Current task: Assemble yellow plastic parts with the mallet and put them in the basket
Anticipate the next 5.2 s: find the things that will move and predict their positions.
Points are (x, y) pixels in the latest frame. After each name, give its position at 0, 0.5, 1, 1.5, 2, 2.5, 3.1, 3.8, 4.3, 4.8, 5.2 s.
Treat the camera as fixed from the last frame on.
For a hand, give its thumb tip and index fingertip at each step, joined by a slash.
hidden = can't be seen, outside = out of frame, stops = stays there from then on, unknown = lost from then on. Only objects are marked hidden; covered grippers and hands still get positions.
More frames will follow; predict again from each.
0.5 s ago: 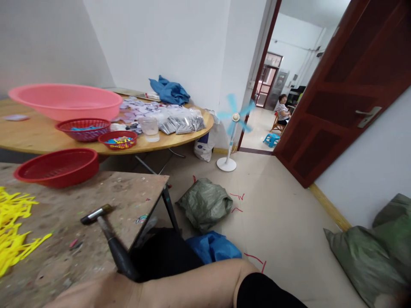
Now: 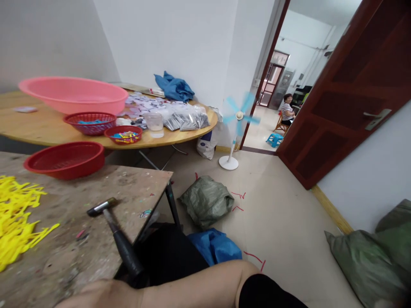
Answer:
short yellow plastic pin: (45, 233) (45, 233) (45, 233) (45, 233) (45, 233) (45, 233) (43, 243) outside outside outside outside

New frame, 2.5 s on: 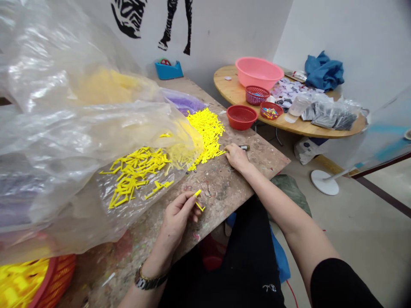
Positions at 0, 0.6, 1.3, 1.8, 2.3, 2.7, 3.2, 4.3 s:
yellow L-shaped plastic part: (198, 199) (198, 200) (209, 210) (215, 216) (217, 214) (221, 215) stops
short yellow plastic pin: (222, 153) (221, 155) (214, 195) (220, 204) (223, 204) (227, 200) (236, 198) (226, 205)
left hand: (199, 196)/(199, 198) (200, 197)/(200, 199) (210, 206)/(211, 211) (216, 214)/(216, 217) (218, 215)/(219, 218) (222, 218)/(225, 216) (221, 213)/(222, 215) (221, 211)/(224, 212)
right hand: (227, 153)/(224, 151) (227, 153)/(225, 155) (221, 191)/(219, 195) (225, 201)/(223, 205) (225, 201)/(224, 198) (221, 204)/(221, 205) (233, 198)/(232, 201) (231, 212)/(223, 207)

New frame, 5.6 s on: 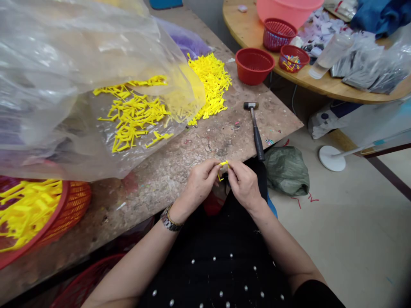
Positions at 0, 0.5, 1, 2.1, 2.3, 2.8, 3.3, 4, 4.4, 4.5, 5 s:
mallet with black handle: (256, 129) (256, 129) (256, 129) (255, 127) (258, 125) (255, 136) (238, 156) (251, 148) (251, 151) (253, 149) (240, 157)
yellow L-shaped plastic part: (221, 168) (225, 170) (225, 163) (214, 146) stops
short yellow plastic pin: (225, 163) (228, 167) (231, 162) (217, 143) (218, 143) (217, 143) (217, 146) (218, 142) (219, 142) (218, 142) (218, 145)
left hand: (220, 166)/(225, 172) (222, 170)/(225, 176) (223, 165)/(226, 163) (210, 147)/(208, 150) stops
right hand: (230, 169)/(223, 165) (232, 173)/(225, 169) (233, 169)/(231, 163) (256, 142)/(258, 136) (261, 141)/(260, 136) (263, 159)/(262, 147) (253, 181)/(249, 165) (263, 181)/(262, 159) (261, 182)/(261, 161) (262, 185)/(264, 161) (255, 184)/(252, 165)

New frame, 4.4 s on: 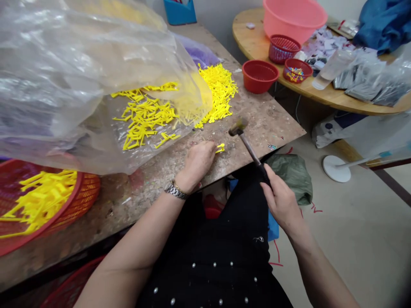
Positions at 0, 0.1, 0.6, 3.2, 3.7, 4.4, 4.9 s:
mallet with black handle: (252, 154) (255, 152) (242, 160) (254, 141) stops
right hand: (261, 185)/(262, 164) (262, 188)/(265, 164) (255, 187)/(253, 168) (172, 225)/(172, 200) (169, 228)/(169, 214) (175, 243)/(164, 234) (189, 252)/(181, 247)

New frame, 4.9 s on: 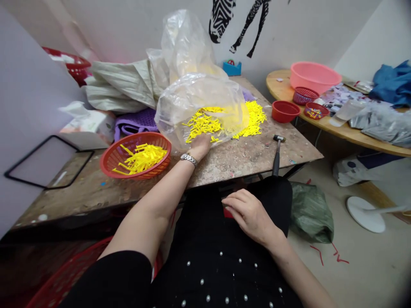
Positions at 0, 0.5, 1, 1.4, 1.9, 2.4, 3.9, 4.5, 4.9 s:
yellow L-shaped plastic part: hidden hidden (240, 164) (247, 166) (244, 163) (242, 157) (234, 153) (232, 152) (243, 156)
short yellow plastic pin: hidden hidden hidden hidden hidden hidden hidden (263, 135) (258, 144)
left hand: (207, 141)/(208, 142) (208, 140)/(209, 143) (241, 167)/(237, 170) (245, 168)/(244, 170) (242, 163)/(245, 165) (239, 157)/(241, 158) (236, 150)/(235, 153) (235, 150)/(233, 153) (247, 153)/(243, 156)
right hand: (227, 206)/(221, 204) (230, 208)/(224, 206) (254, 172)/(251, 161) (252, 167)/(246, 167) (247, 165)/(244, 169) (245, 158)/(242, 161) (256, 132)/(254, 133) (261, 133)/(263, 132) (259, 141)/(261, 143)

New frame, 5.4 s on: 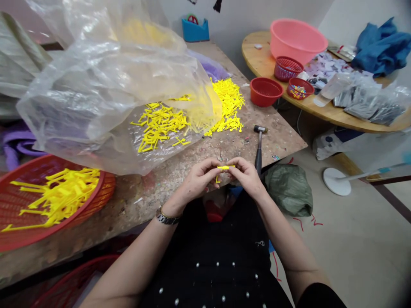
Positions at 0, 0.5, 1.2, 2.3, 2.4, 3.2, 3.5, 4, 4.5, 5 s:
yellow L-shaped plastic part: (221, 171) (222, 173) (220, 168) (222, 172) (223, 173) (225, 175) (225, 175) (226, 176) stops
short yellow plastic pin: (227, 168) (228, 172) (227, 165) (227, 168) (227, 169) (230, 171) (229, 171) (230, 172) stops
left hand: (225, 169)/(225, 170) (225, 173)/(226, 175) (222, 168)/(224, 169) (224, 171)/(226, 175) (224, 172)/(225, 176) (225, 174)/(227, 179) (225, 175)/(228, 177) (226, 175)/(228, 179) stops
right hand: (226, 168)/(227, 167) (226, 176)/(223, 177) (231, 171)/(226, 170) (232, 174)/(225, 169) (232, 174)/(226, 169) (234, 177)/(227, 171) (234, 178)/(227, 172) (234, 179)/(227, 173) (235, 179)/(228, 174) (237, 180)/(230, 175)

